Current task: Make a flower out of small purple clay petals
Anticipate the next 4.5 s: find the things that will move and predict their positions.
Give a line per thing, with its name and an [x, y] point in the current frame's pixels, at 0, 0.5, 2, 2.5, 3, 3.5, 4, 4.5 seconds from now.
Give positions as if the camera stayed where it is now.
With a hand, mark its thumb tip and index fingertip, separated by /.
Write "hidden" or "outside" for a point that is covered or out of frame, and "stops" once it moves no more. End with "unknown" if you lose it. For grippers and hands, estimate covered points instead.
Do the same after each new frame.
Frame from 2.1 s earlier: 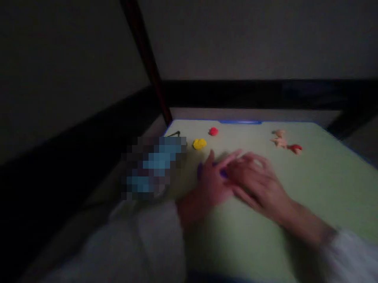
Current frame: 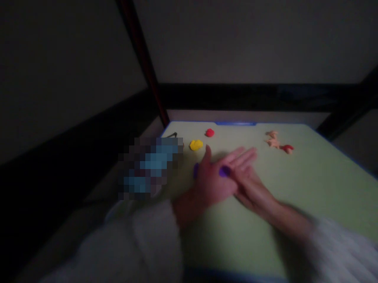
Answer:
flat round purple clay petal: [225, 171] [225, 176] [232, 181] [231, 190] [236, 190] [233, 194] [234, 185] [235, 185]
left hand: [213, 144]/[247, 148] [214, 147]/[248, 148] [222, 153]/[242, 163] [217, 154]/[262, 173] [218, 156]/[261, 170] [221, 157]/[264, 176] [217, 155]/[246, 164] [222, 155]/[246, 168]
right hand: [229, 166]/[227, 159] [226, 168]/[225, 165] [227, 176]/[225, 175] [229, 196]/[239, 192] [237, 174]/[231, 183] [229, 204]/[237, 196] [238, 180]/[235, 175] [233, 188]/[239, 185]

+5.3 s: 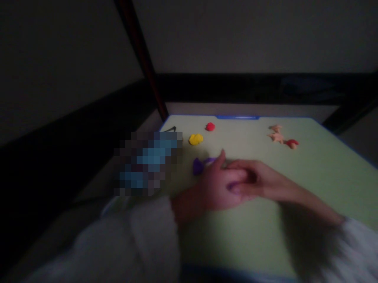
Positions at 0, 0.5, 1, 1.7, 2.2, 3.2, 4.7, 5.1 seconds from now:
flat round purple clay petal: [233, 186] [234, 192] [236, 195] [236, 192] [236, 191] [239, 194] [236, 188] [236, 171]
right hand: [232, 191]/[230, 180] [228, 200]/[238, 192] [232, 195]/[234, 190] [240, 209]/[225, 183] [241, 204]/[226, 184] [242, 184]/[230, 186] [239, 184]/[236, 177] [235, 173]/[243, 174]

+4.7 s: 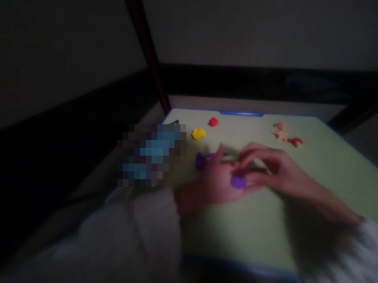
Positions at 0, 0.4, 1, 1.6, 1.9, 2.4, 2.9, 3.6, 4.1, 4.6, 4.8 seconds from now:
flat round purple clay petal: [239, 182] [240, 165] [242, 156] [240, 160] [242, 162] [238, 159] [239, 160] [243, 160] [238, 158] [240, 163] [239, 163]
right hand: [243, 178]/[239, 171] [239, 167]/[247, 168] [246, 149]/[250, 171] [242, 169]/[247, 170] [243, 169]/[246, 171] [245, 166]/[244, 169] [246, 167]/[244, 172] [252, 167]/[254, 176] [251, 160]/[245, 160] [248, 166]/[243, 166] [247, 166]/[244, 166]

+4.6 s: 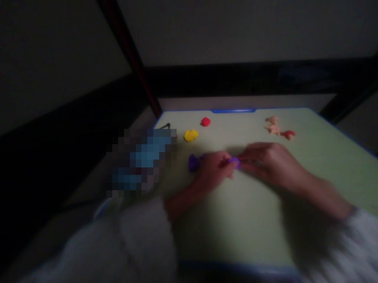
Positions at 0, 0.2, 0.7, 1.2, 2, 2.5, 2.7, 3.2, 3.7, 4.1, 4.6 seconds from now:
left hand: [236, 163]/[233, 170] [236, 163]/[234, 170] [235, 165]/[234, 168] [235, 163]/[234, 165] [234, 159]/[232, 167] [233, 158]/[233, 166] [231, 158]/[233, 165] [232, 157]/[234, 165] [229, 155]/[231, 165] [232, 156]/[232, 167] [233, 157]/[233, 166]
right hand: [242, 165]/[238, 165] [241, 166]/[239, 165] [240, 166]/[239, 168] [241, 166]/[241, 171] [243, 159]/[239, 162] [243, 159]/[241, 167] [242, 159]/[240, 167] [241, 160]/[240, 168] [241, 162]/[239, 164] [238, 165]/[243, 168] [239, 164]/[247, 170]

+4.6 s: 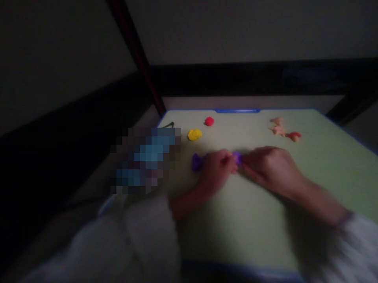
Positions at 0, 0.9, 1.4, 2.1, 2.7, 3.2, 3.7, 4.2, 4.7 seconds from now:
right hand: [243, 164]/[250, 170] [244, 162]/[244, 163] [245, 163]/[248, 167] [245, 161]/[245, 164] [248, 160]/[242, 160] [243, 163]/[239, 161] [241, 165]/[239, 162] [241, 166]/[241, 166] [241, 166]/[248, 174]

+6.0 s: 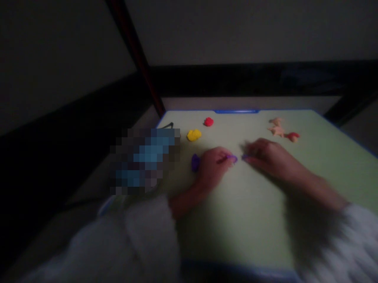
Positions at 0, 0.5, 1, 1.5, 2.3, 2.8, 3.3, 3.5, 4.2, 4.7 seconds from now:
flat round purple clay petal: [233, 159] [236, 155] [248, 145] [236, 151] [236, 154] [249, 138] [259, 138] [255, 140] [247, 144] [247, 143]
narrow purple clay petal: hidden hidden [213, 155] [214, 154] [224, 158] [222, 171] [232, 174] [232, 174] [225, 167] [223, 166]
left hand: [235, 159]/[233, 159] [239, 160]/[237, 152] [221, 148]/[222, 144] [211, 157]/[212, 157] [227, 160]/[229, 154] [226, 167]/[215, 165] [227, 182]/[214, 173] [226, 161]/[215, 156] [224, 163]/[224, 163] [231, 163]/[230, 148]
right hand: [247, 157]/[246, 152] [239, 155]/[238, 165] [248, 149]/[250, 146] [239, 151]/[238, 154] [233, 158]/[229, 159] [251, 139]/[249, 138] [257, 131]/[256, 146] [252, 135]/[254, 142] [245, 147]/[246, 139] [247, 148]/[241, 141]

